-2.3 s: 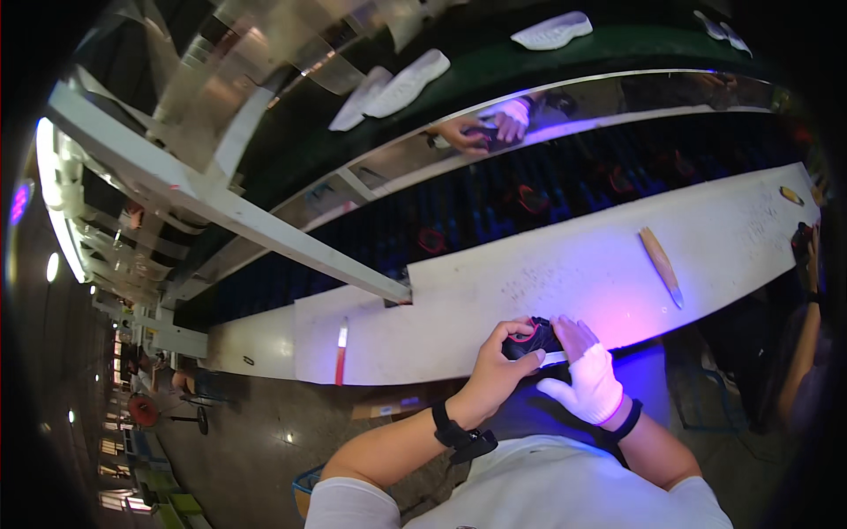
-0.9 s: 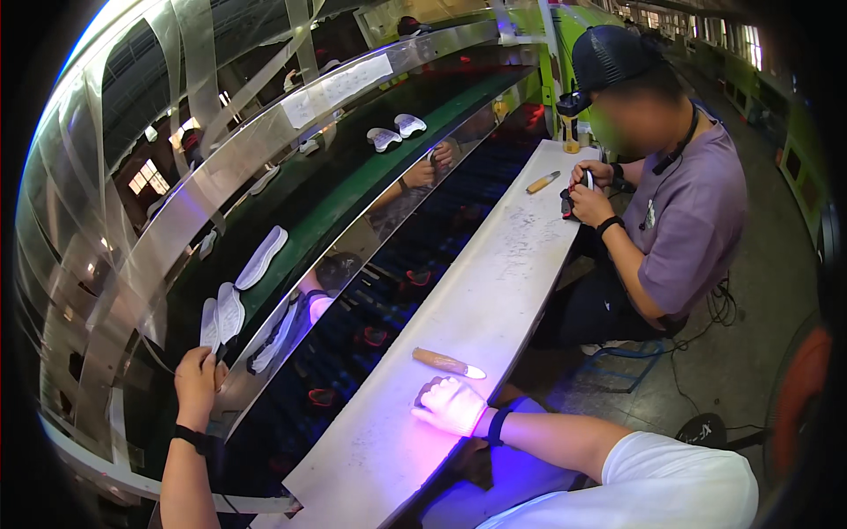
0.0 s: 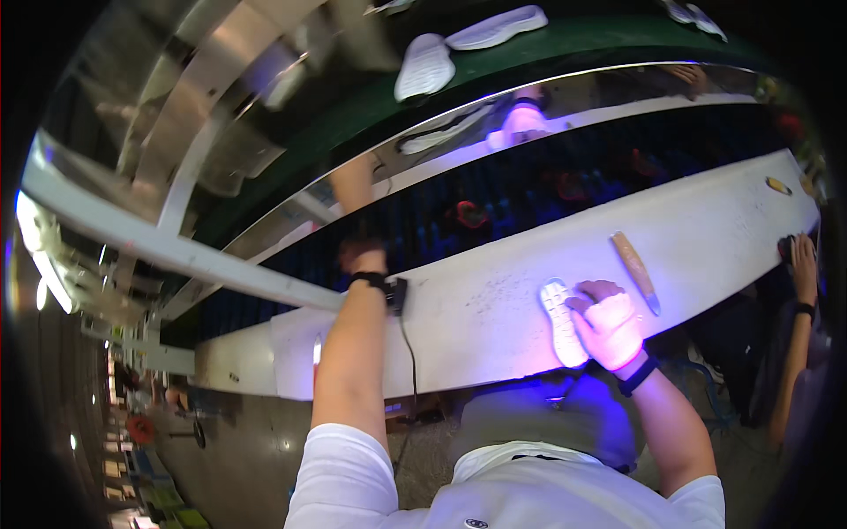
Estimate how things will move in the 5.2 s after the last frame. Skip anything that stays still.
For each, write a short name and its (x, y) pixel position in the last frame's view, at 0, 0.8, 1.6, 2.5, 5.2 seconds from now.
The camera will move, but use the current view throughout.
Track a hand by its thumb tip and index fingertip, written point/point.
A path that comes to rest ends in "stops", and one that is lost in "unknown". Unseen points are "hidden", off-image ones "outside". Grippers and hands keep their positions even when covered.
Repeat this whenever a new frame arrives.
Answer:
white shoe sole: (562, 321) (563, 310) (607, 344) (567, 395) (573, 389)
black and pink shoe upper: (359, 249) (512, 353) (551, 356) (562, 366) (561, 357)
left hand: (368, 237)/(360, 237) (474, 360)/(500, 349) (549, 354)/(542, 329) (556, 402)/(543, 388) (579, 399)/(557, 379)
right hand: (576, 318)/(573, 304) (567, 351)/(577, 337) (611, 345)/(619, 334) (566, 402)/(586, 388) (571, 394)/(580, 363)

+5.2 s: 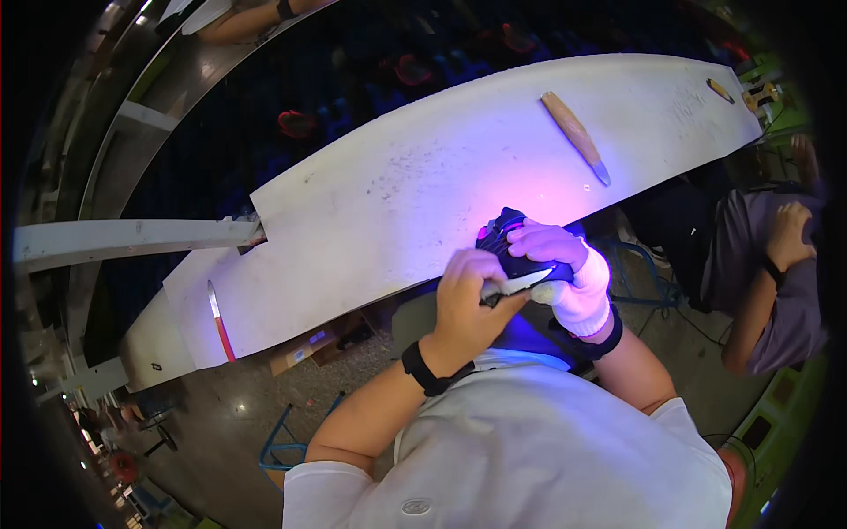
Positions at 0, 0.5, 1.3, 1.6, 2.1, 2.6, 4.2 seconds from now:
white shoe sole: (521, 284) (548, 249) (493, 195) (491, 185) (539, 240) (457, 264) hidden
white shoe sole: (168, 6) (168, 6) (168, 6) (168, 6) (168, 6) (168, 6) outside
black and pink shoe upper: (511, 247) (543, 230) (454, 208) (467, 187) (520, 239) (431, 242) hidden
left hand: (532, 296)/(500, 276) (538, 268)/(525, 228) (476, 243)/(441, 206) (496, 221)/(451, 185) (517, 278)/(493, 209) (428, 268)/(403, 225) outside
right hand: (528, 293)/(529, 251) (569, 247)/(567, 222) (483, 139)/(476, 161) (461, 158)/(460, 154) (546, 208)/(490, 190) (492, 246)/(504, 184) (516, 167)/(528, 168)

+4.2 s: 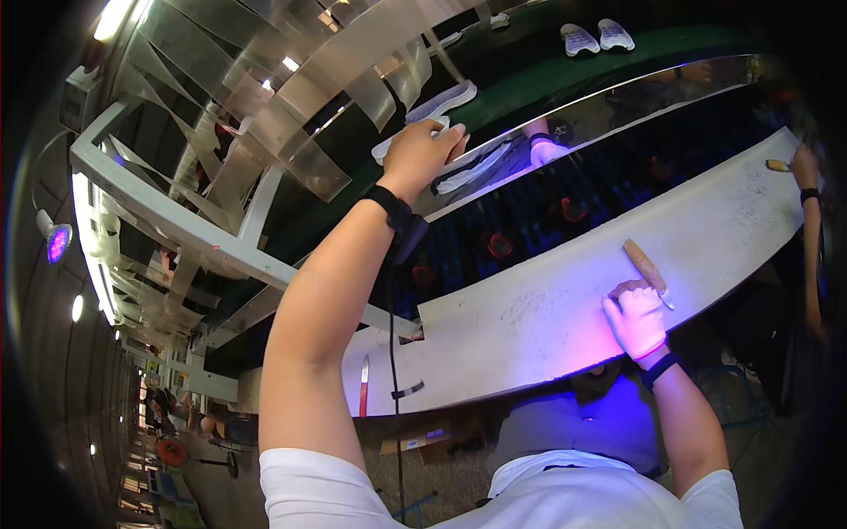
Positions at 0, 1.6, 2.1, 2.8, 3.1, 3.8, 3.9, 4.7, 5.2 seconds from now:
white shoe sole: (405, 139) (601, 324) (594, 329) (610, 344) (573, 368) (563, 379) (562, 382) (535, 391) (519, 399)
black and pink shoe upper: (423, 274) (439, 259) (510, 326) (555, 350) (547, 343) (549, 354) (550, 356) (534, 361) (513, 370)
left hand: (456, 132)/(439, 135) (444, 272)/(441, 267) (499, 330)/(494, 312) (563, 355)/(561, 334) (559, 357)/(553, 336) (559, 396)/(542, 386) (558, 400)/(540, 389) (533, 408)/(522, 381) (524, 404)/(503, 361)
right hand: (607, 303)/(617, 303) (602, 324)/(612, 314) (613, 369)/(614, 350) (625, 345)/(630, 339) (587, 373)/(597, 362) (564, 392)/(583, 381) (560, 397)/(582, 384) (552, 402)/(563, 382) (527, 404)/(537, 392)

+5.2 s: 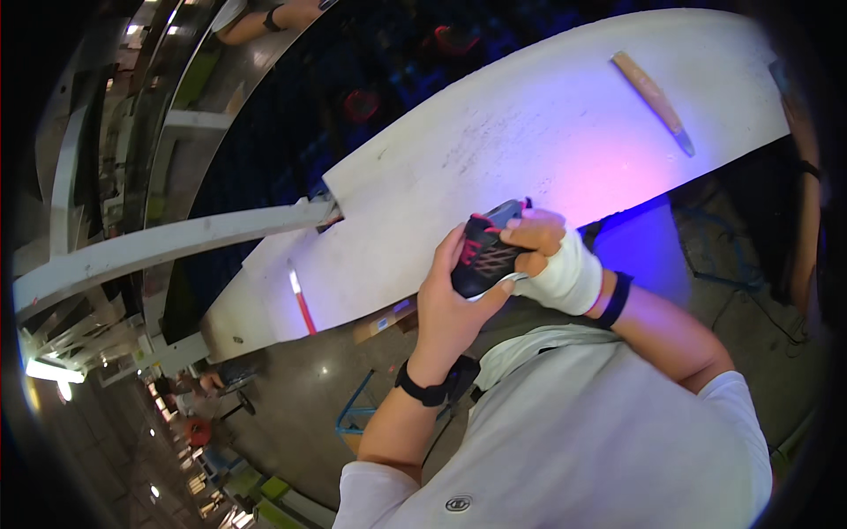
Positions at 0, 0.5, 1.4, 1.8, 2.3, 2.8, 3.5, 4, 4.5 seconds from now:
white shoe sole: (500, 283) (552, 261) (612, 252) (621, 224) (561, 175) (557, 179) (606, 218) (492, 237) hidden
black and pink shoe upper: (487, 251) (562, 227) (599, 214) (617, 200) (529, 193) (525, 184) (583, 213) (474, 199) hidden
left hand: (506, 284)/(462, 225) (545, 270)/(532, 215) (609, 262)/(583, 235) (603, 245)/(590, 198) (562, 231)/(528, 159) (555, 218)/(505, 178) (580, 261)/(562, 188) (490, 255)/(432, 192) unknown
right hand: (509, 280)/(521, 265) (546, 295)/(562, 235) (618, 275)/(631, 231) (639, 223)/(642, 189) (528, 183)/(521, 147) (514, 126)/(513, 145) (632, 213)/(567, 143) (586, 190)/(597, 125) (600, 125)/(608, 120)

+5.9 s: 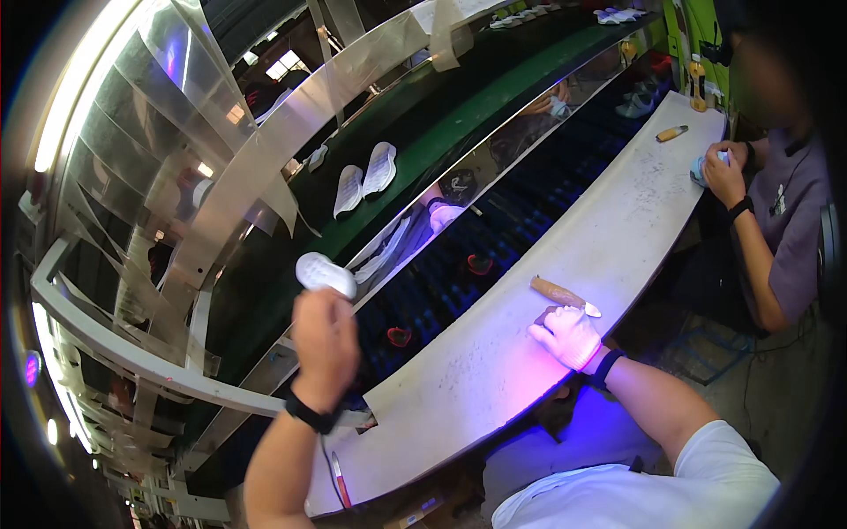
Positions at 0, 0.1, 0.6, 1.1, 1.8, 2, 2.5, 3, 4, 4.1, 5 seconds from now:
white shoe sole: (326, 276) (407, 297) (515, 361) (512, 363) (526, 357) (549, 351) (540, 348) (518, 417) (522, 429) (520, 431) (486, 450)
black and pink shoe upper: (353, 374) (353, 374) (328, 374) (329, 376) (472, 397) (471, 376) (500, 399) (507, 394) (505, 409) (505, 409) (480, 435)
left hand: (345, 308)/(339, 303) (430, 348)/(431, 341) (340, 354)/(332, 365) (349, 379)/(342, 366) (494, 434)/(500, 407) (486, 398)/(482, 374) (499, 414)/(479, 404) (498, 422)/(498, 415) (511, 436)/(501, 424) (512, 434)/(504, 420) (483, 458)/(460, 422)
right hand: (532, 335)/(541, 327) (534, 332)/(537, 315) (526, 357)/(525, 350) (525, 354)/(526, 349) (555, 387)/(551, 375) (550, 361)/(542, 351) (538, 357)/(543, 347) (519, 419)/(529, 407) (516, 441)/(530, 421) (515, 442)/(529, 422) (503, 448)/(507, 422)

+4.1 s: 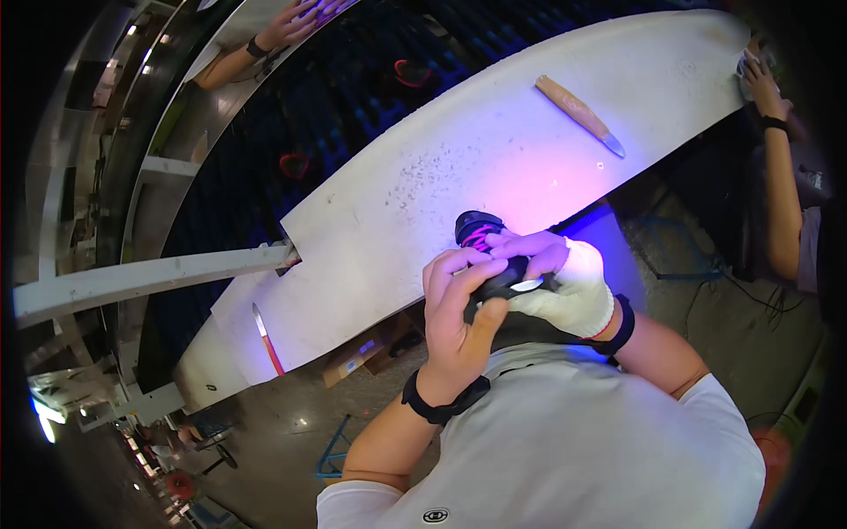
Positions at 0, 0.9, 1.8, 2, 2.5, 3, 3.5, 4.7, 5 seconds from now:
white shoe sole: (511, 288) (455, 303) (538, 277) (535, 281) (571, 258) (600, 245) (507, 202) (519, 243) (476, 281)
black and pink shoe upper: (490, 251) (445, 275) (538, 241) (531, 247) (547, 232) (590, 221) (463, 221) (491, 238) (463, 259)
left hand: (505, 295)/(494, 271) (453, 319)/(422, 262) (530, 293)/(515, 241) (541, 296)/(520, 270) (567, 269)/(541, 250) (585, 264)/(570, 225) (498, 250)/(468, 180) (506, 271)/(482, 212) (497, 296)/(447, 241)
right hand: (507, 308)/(530, 280) (475, 303)/(487, 269) (526, 306)/(530, 248) (529, 303)/(535, 245) (570, 283)/(584, 227) (604, 252)/(611, 219) (491, 219)/(474, 171) (510, 264)/(469, 183) (484, 291)/(484, 209)

